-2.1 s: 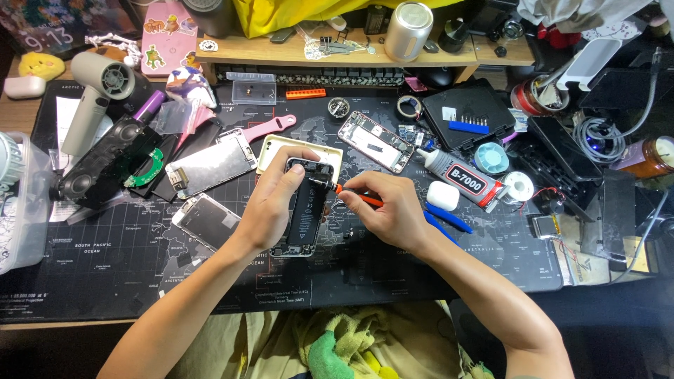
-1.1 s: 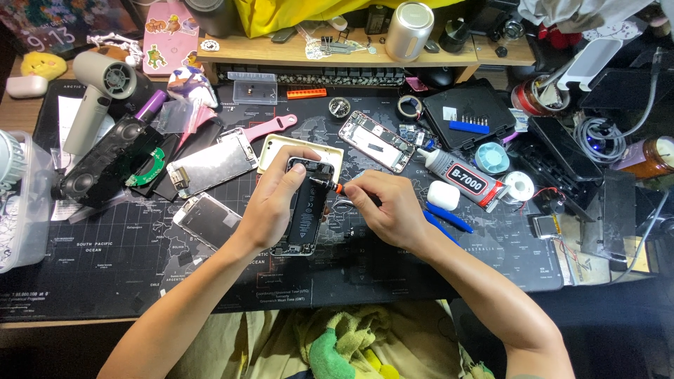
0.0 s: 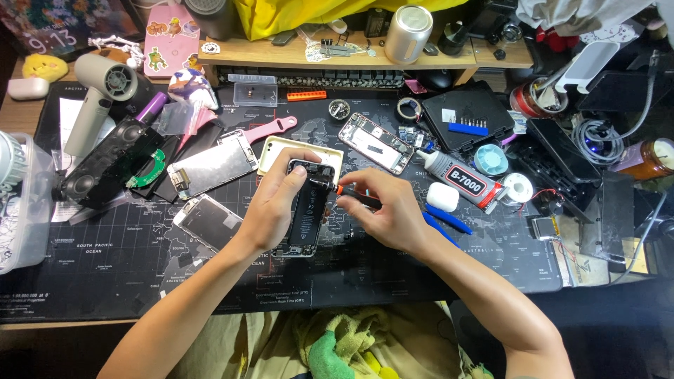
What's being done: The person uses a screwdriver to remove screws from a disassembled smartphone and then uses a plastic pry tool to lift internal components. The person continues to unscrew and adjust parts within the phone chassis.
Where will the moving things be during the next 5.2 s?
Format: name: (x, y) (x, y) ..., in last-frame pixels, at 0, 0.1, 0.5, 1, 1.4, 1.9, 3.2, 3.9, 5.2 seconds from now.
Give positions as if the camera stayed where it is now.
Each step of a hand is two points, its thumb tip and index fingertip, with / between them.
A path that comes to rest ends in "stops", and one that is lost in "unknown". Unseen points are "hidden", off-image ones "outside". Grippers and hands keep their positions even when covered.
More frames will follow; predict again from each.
opened smartphone chassis with black battery: (305, 208) (305, 208) (306, 208) (305, 208) (305, 207) (305, 206) (303, 208) (301, 210) (315, 248)
orange and black screwdriver: (356, 196) (356, 195) (357, 195) (356, 194) (355, 190) (354, 187) (355, 190) (355, 181) (363, 198)
left hand: (302, 169)/(321, 158) (302, 168)/(321, 158) (302, 169)/(321, 159) (299, 167)/(319, 157) (300, 167)/(320, 157) (295, 163)/(322, 154) (288, 150)/(331, 159) (290, 152)/(331, 163) (330, 190)/(337, 189)
right hand: (339, 197)/(339, 182) (345, 188)/(339, 189) (337, 198)/(339, 181) (338, 195)/(339, 181) (342, 189)/(339, 178) (341, 189)/(339, 177) (344, 183)/(341, 180) (347, 184)/(339, 169) (347, 191)/(337, 186)

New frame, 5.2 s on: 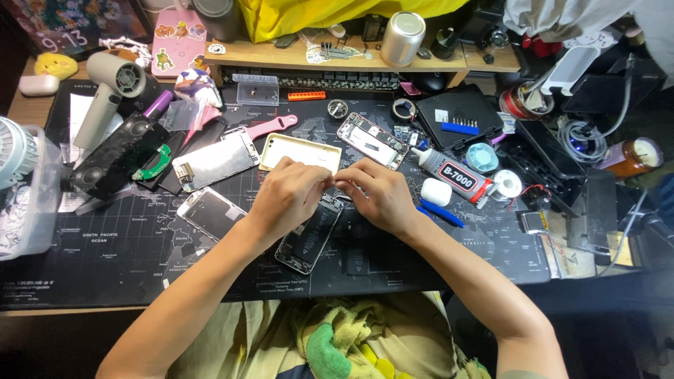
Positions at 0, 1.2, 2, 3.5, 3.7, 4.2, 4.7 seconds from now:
orange and black screwdriver: (356, 187) (357, 192) (363, 200) (369, 200) stops
left hand: (325, 181)/(331, 179) (336, 196)/(346, 188) (334, 205)/(346, 204) (335, 207)/(345, 207) (334, 207)/(343, 206) (330, 205)/(340, 205) (338, 204)/(343, 200)
right hand: (341, 181)/(331, 176) (344, 189)/(342, 187) (344, 199)/(338, 198) (345, 201)/(336, 204) (344, 201)/(336, 204) (342, 197)/(339, 204) (346, 194)/(341, 200)

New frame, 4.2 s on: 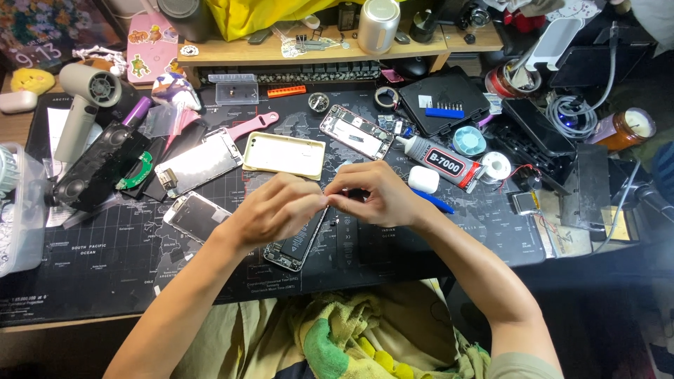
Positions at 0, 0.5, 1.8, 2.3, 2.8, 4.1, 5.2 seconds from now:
opened smartphone chassis with black battery: (297, 233) (297, 233) (297, 233) (309, 230) (274, 183) (290, 186) (290, 180)
orange and black screwdriver: (354, 194) (355, 191) (374, 151) (371, 154) hidden hidden hidden
curved metal tweezers: (355, 195) (355, 195) (355, 195) (355, 195) (345, 197) (330, 167) (323, 163)
left hand: (316, 203)/(324, 202) (323, 202)/(327, 197) (276, 198)/(270, 199) (325, 243)/(298, 201) (300, 176)/(290, 146) (303, 184)/(301, 141) (304, 183)/(294, 134)
right hand: (325, 195)/(323, 202) (329, 191)/(325, 197) (358, 149)/(348, 139) (357, 158)/(350, 133) (353, 212)/(345, 197) (329, 172)/(328, 167) (322, 171)/(324, 164)

